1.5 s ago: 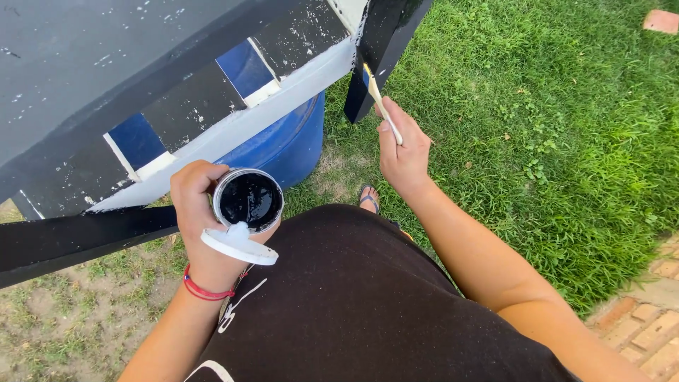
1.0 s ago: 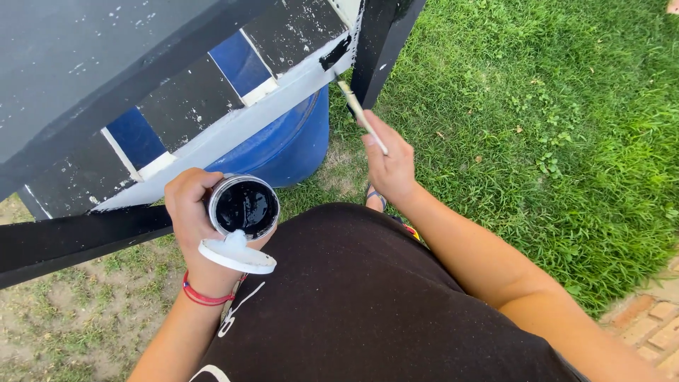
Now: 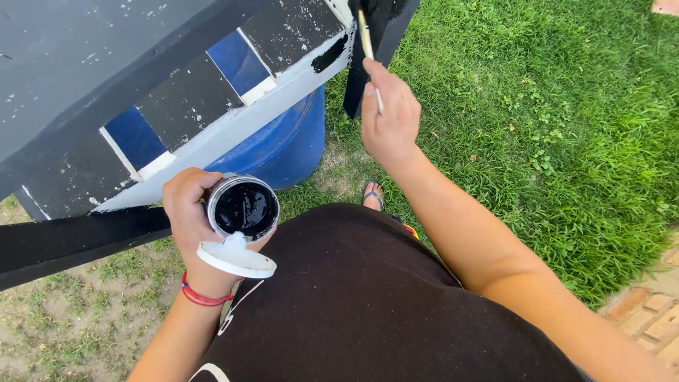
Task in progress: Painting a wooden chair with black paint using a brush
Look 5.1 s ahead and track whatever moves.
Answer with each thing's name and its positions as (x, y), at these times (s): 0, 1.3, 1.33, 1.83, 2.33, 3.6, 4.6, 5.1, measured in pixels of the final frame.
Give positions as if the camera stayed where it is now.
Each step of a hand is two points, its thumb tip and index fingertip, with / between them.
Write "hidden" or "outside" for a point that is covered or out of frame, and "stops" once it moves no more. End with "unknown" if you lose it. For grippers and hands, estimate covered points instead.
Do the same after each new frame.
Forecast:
wooden-handled paintbrush: (369, 51) (392, 35) (389, 35) (363, 51) (362, 40) hidden hidden hidden
jar of black paint with white flip lid: (243, 209) (215, 209) (215, 211) (203, 220) (200, 223) (190, 249) (168, 255) (177, 250)
left hand: (272, 218)/(216, 181) (245, 217)/(196, 185) (244, 218)/(195, 185) (233, 229)/(180, 190) (232, 236)/(177, 195) (218, 257)/(182, 224) (204, 257)/(144, 220) (209, 262)/(161, 219)
right hand: (374, 90)/(368, 67) (384, 57)/(383, 26) (384, 58)/(382, 27) (366, 74)/(362, 59) (369, 70)/(366, 50) (383, 55)/(361, 55) unknown

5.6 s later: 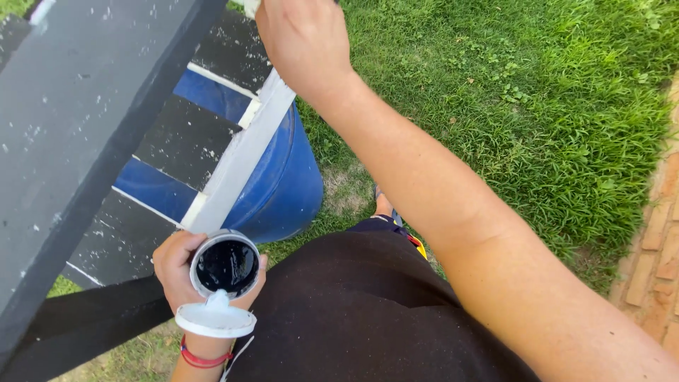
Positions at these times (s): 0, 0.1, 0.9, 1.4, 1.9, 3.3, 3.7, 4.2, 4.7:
wooden-handled paintbrush: (253, 7) (251, 0) outside (296, 17) (310, 7) (299, 9) (341, 69) (329, 77) (314, 88)
jar of black paint with white flip lid: (226, 266) (224, 267) (231, 254) (239, 239) (262, 195) (267, 176) (260, 189) (259, 200) (257, 201)
left hand: (262, 257)/(208, 241) (262, 259)/(208, 241) (269, 248)/(218, 230) (274, 228)/(224, 214) (294, 188)/(245, 178) (298, 165)/(249, 159) (288, 177)/(231, 170) (292, 192)/(233, 183) (292, 196)/(233, 186)
right hand: (286, 3)/(271, 8) (288, 9)/(271, 10) (297, 12)/(283, 8) (315, 44)/(307, 45) (322, 36)/(319, 46) (323, 26)/(315, 20) (363, 77)/(345, 72) (347, 100)/(335, 82) (337, 101)/(322, 91)

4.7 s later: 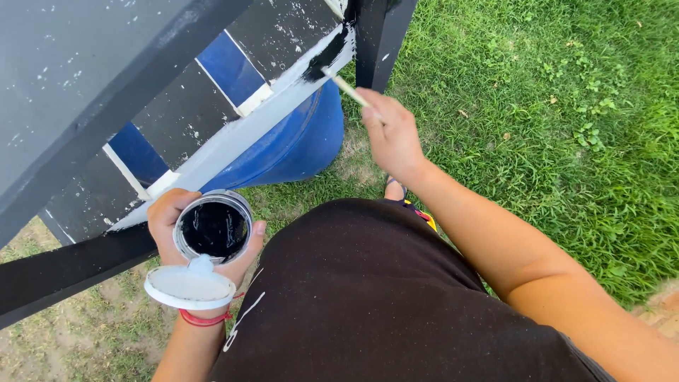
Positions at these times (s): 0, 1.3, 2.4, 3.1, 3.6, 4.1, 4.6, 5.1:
wooden-handled paintbrush: (346, 88) (341, 76) (343, 96) (372, 323) (273, 290) (267, 279) (399, 201) (367, 81)
jar of black paint with white flip lid: (213, 227) (201, 245) (199, 258) (238, 236) (246, 234) (246, 231) (238, 218) (232, 222)
left hand: (257, 228)/(191, 205) (241, 241)/(172, 219) (246, 252)/(183, 229) (259, 245)/(204, 206) (265, 232)/(210, 207) (260, 222)/(203, 209) (253, 228)/(205, 195) (262, 224)/(202, 202)
right hand: (367, 114)/(355, 95) (362, 103)/(350, 87) (358, 105)/(345, 95) (412, 358)/(406, 328) (278, 323)/(279, 296) (264, 303)/(267, 280) (425, 229)/(434, 199) (381, 86)/(387, 86)

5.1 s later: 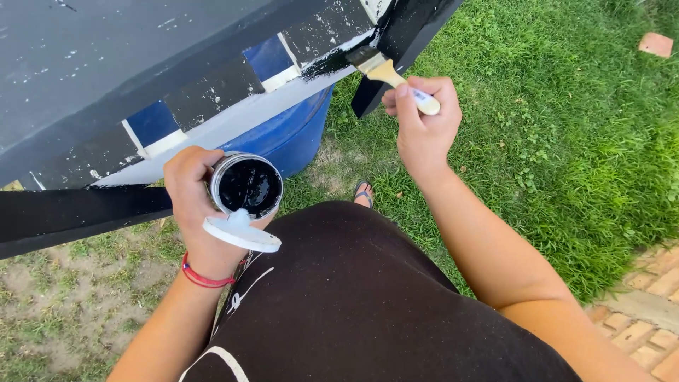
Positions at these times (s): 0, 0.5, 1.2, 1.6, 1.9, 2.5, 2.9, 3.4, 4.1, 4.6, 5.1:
wooden-handled paintbrush: (393, 79) (394, 82) (343, 103) (355, 91) (389, 96) (381, 78) (380, 87) (368, 83) (361, 95) (348, 99) (325, 102)
jar of black paint with white flip lid: (246, 187) (236, 189) (227, 197) (223, 196) (220, 197) (219, 197) (214, 199) (208, 203) (205, 207) (203, 199) (206, 201)
left hand: (274, 195)/(222, 161) (264, 194)/(211, 166) (260, 198)/(202, 172) (260, 197)/(201, 173) (258, 198)/(199, 172) (257, 195)/(197, 173) (253, 198)/(192, 177) (247, 200)/(186, 181) (243, 198)/(182, 186) (239, 194)/(181, 179) (242, 198)/(176, 176)
right hand: (404, 85)/(410, 86) (406, 90)/(409, 89) (356, 118)/(354, 121) (363, 108)/(362, 104) (388, 107)/(387, 105) (382, 97)/(382, 92) (380, 108)/(379, 101) (363, 107)/(362, 105) (369, 107)/(368, 103) (359, 118)/(358, 113) (342, 123)/(344, 131)

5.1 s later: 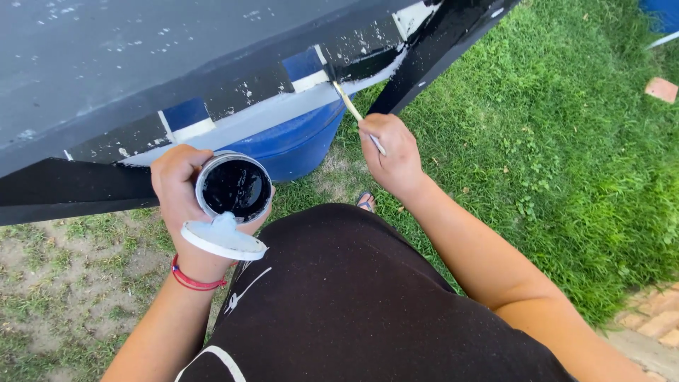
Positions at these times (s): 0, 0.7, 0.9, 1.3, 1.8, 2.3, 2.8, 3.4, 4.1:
wooden-handled paintbrush: (351, 108) (366, 108) (338, 122) (339, 121) (403, 93) (412, 101) (429, 90) (418, 113) (410, 109)
jar of black paint with white flip lid: (233, 189) (227, 190) (230, 191) (236, 191) (231, 190) (231, 190) (258, 193) (229, 205) (223, 229)
left hand: (266, 190)/(209, 161) (261, 193)/(206, 168) (265, 193)/(210, 169) (270, 189)/(216, 164) (270, 193)/(219, 166) (270, 190)/(215, 164) (278, 203)/(232, 166) (272, 206)/(220, 181) (252, 234)/(198, 210)
right hand: (366, 130)/(366, 138) (370, 128)/(368, 122) (354, 137)/(351, 134) (357, 133)/(356, 127) (414, 109)/(410, 102) (417, 111)/(413, 107) (434, 102)/(431, 93) (424, 120)/(418, 113) (417, 121)/(412, 113)

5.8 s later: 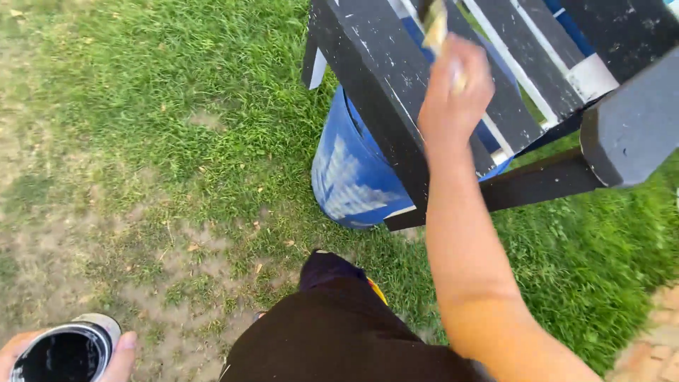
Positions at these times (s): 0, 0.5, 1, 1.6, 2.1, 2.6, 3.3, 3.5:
wooden-handled paintbrush: (440, 37) outside outside outside outside outside hidden hidden
jar of black paint with white flip lid: hidden hidden (71, 103) (54, 81) (59, 112) (58, 86) (66, 60) (69, 84)
right hand: (442, 69)/(435, 56) outside outside outside outside outside outside outside

